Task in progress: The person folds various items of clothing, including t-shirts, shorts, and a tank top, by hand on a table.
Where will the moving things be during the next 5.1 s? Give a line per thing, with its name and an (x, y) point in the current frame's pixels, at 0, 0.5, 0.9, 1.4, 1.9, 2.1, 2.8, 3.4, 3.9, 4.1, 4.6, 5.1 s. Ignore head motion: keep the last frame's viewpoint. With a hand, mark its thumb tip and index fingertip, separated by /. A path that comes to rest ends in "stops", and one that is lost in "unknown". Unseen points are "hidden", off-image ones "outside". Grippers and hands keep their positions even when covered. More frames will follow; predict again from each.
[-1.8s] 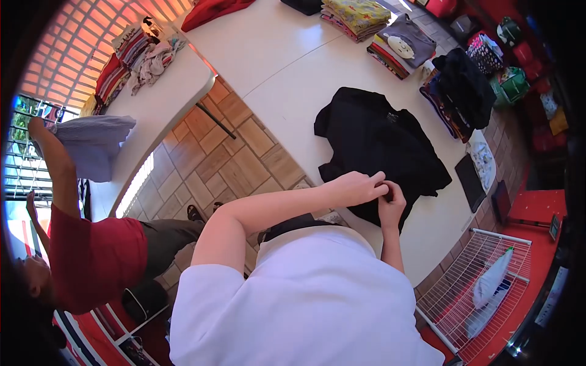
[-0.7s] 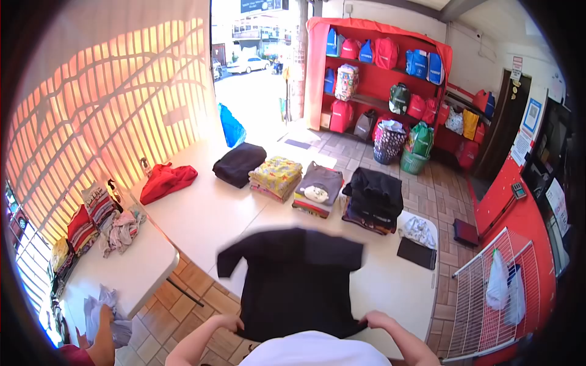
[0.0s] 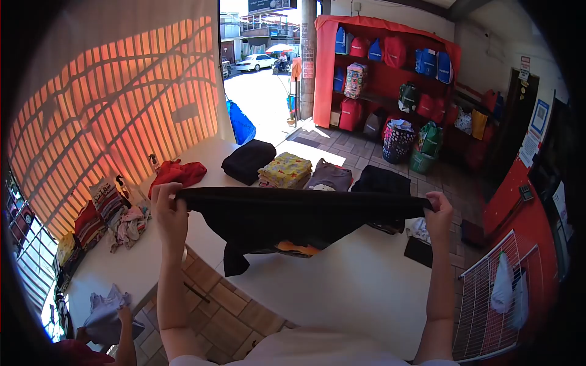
black printed t-shirt: (288, 218) (292, 222) (283, 200) (294, 242) (329, 281) (330, 280) (322, 283) (320, 283) (319, 289) (317, 300) (321, 301) (321, 305)
left hand: (175, 196)/(179, 189) (171, 210)/(169, 207) (162, 192)/(163, 194) (307, 316)/(302, 311) (354, 322)/(358, 313) (301, 289)/(294, 276) (239, 282)/(236, 283) (238, 280)/(235, 282) (234, 282)/(233, 284) (232, 295)/(229, 294) (248, 270)/(245, 262) (251, 270)/(246, 269)
right hand: (426, 204)/(428, 194) (440, 188)/(434, 179) (366, 133)/(364, 124) (385, 210)/(385, 203) (419, 269)/(424, 266) (380, 307)/(390, 298) (388, 337)/(394, 340) (392, 346)/(397, 350) (400, 357)/(402, 358) outside/(402, 365) (392, 327)/(406, 325) (405, 319)/(401, 318)

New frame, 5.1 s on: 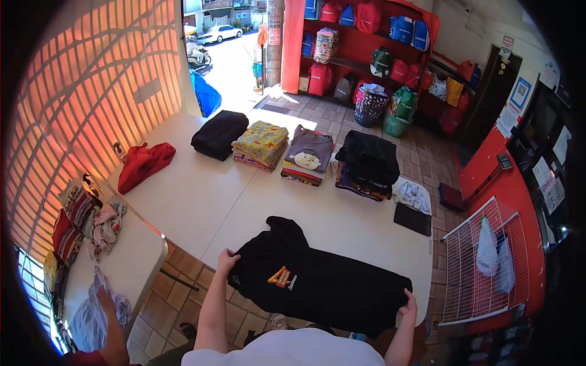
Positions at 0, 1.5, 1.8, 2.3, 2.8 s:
black printed t-shirt: (319, 284) (377, 194) (359, 243) (330, 273) (315, 266)
left hand: (239, 256)/(234, 255) (232, 159)/(230, 157) (239, 224)/(236, 219) (274, 280)/(270, 265) (279, 263)/(282, 267)
right hand: (404, 289)/(400, 288) (471, 231)/(473, 233) (428, 273)/(433, 274) (384, 300)/(396, 293) (295, 256)/(304, 251)

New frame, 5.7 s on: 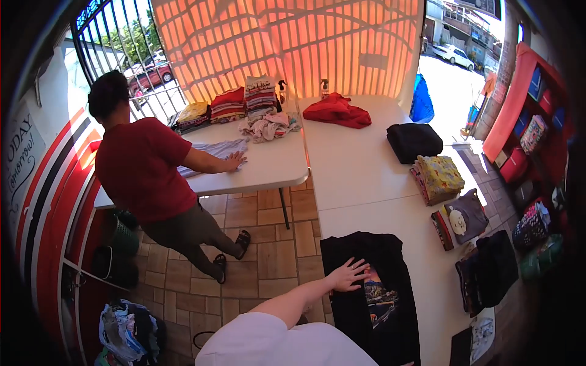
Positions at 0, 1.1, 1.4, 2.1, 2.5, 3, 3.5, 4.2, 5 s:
black printed t-shirt: (375, 297) (383, 310) (379, 313) (371, 304) (372, 307) (370, 312) (365, 317) (367, 290) (366, 299)
left hand: (359, 286)/(371, 274) (403, 237)/(408, 229) (351, 251)/(360, 244) (385, 252)/(383, 243) (380, 243)/(377, 240) (372, 273)/(379, 260) (362, 335)/(379, 326) (366, 300)/(385, 289) (352, 333)/(369, 317)
right hand: (414, 361)/outside outside outside (395, 308)/(402, 307) (386, 275)/(389, 280) (389, 333)/(402, 340) outside (379, 324)/(388, 323) (367, 351)/(373, 346)

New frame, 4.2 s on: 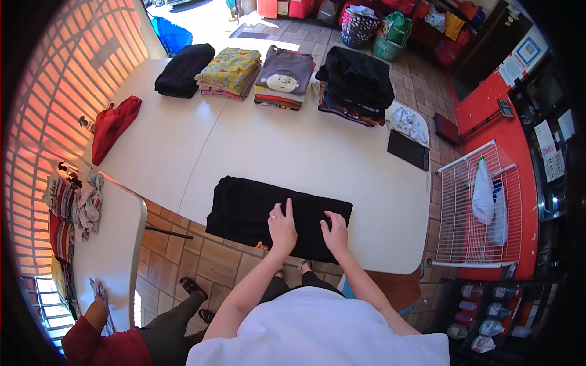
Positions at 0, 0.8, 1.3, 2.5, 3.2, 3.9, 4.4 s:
black printed t-shirt: (279, 218) (290, 219) (313, 204) (305, 217) (304, 215) stops
left hand: (289, 224)/(289, 200) (318, 251)/(310, 227) (320, 246)/(311, 246) (304, 217)/(288, 200) (270, 194)/(258, 190) (314, 225)/(302, 208) (302, 228)/(287, 212)
right hand: (323, 222)/(328, 212) (346, 245)/(345, 235) (302, 189)/(307, 186) (321, 224)/(324, 211) (315, 245)/(308, 235) (301, 201)/(307, 182) (316, 217)/(331, 198)

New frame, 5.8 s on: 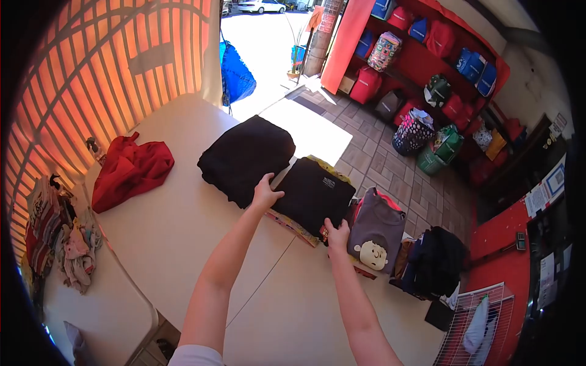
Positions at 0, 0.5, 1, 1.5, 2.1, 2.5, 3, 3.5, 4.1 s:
left hand: (283, 195)/(272, 173) (305, 197)/(303, 184) (278, 334)/(271, 322) unknown
right hand: (326, 218)/(335, 213) (305, 206)/(318, 194) outside unknown

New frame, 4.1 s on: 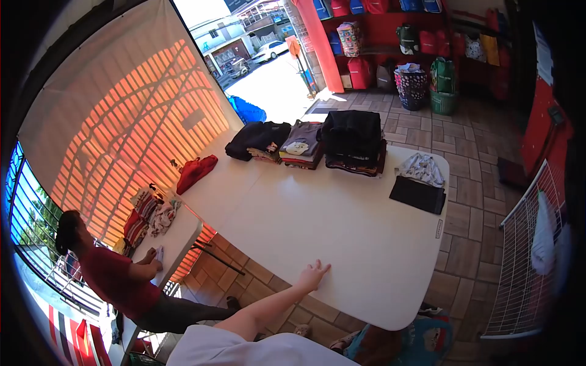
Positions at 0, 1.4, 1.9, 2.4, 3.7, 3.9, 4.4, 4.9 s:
brown garment: (375, 348) (268, 256) (287, 251) (295, 254) (328, 257) (317, 272) (295, 257) (299, 261)
left hand: (313, 288)/(330, 264) (250, 250)/(256, 255) (242, 224)/(247, 228) (260, 272)/(263, 276) (292, 245)/(296, 250) (294, 251)/(300, 254) (260, 234)/(268, 231) (282, 294)/(289, 297)
right hand: (424, 354)/(431, 356) (247, 257)/(250, 252) (299, 241)/(302, 241) (261, 257)/(261, 252) (324, 259)/(327, 250) (270, 258)/(269, 257) (292, 247)/(292, 243) (262, 279)/(260, 273)

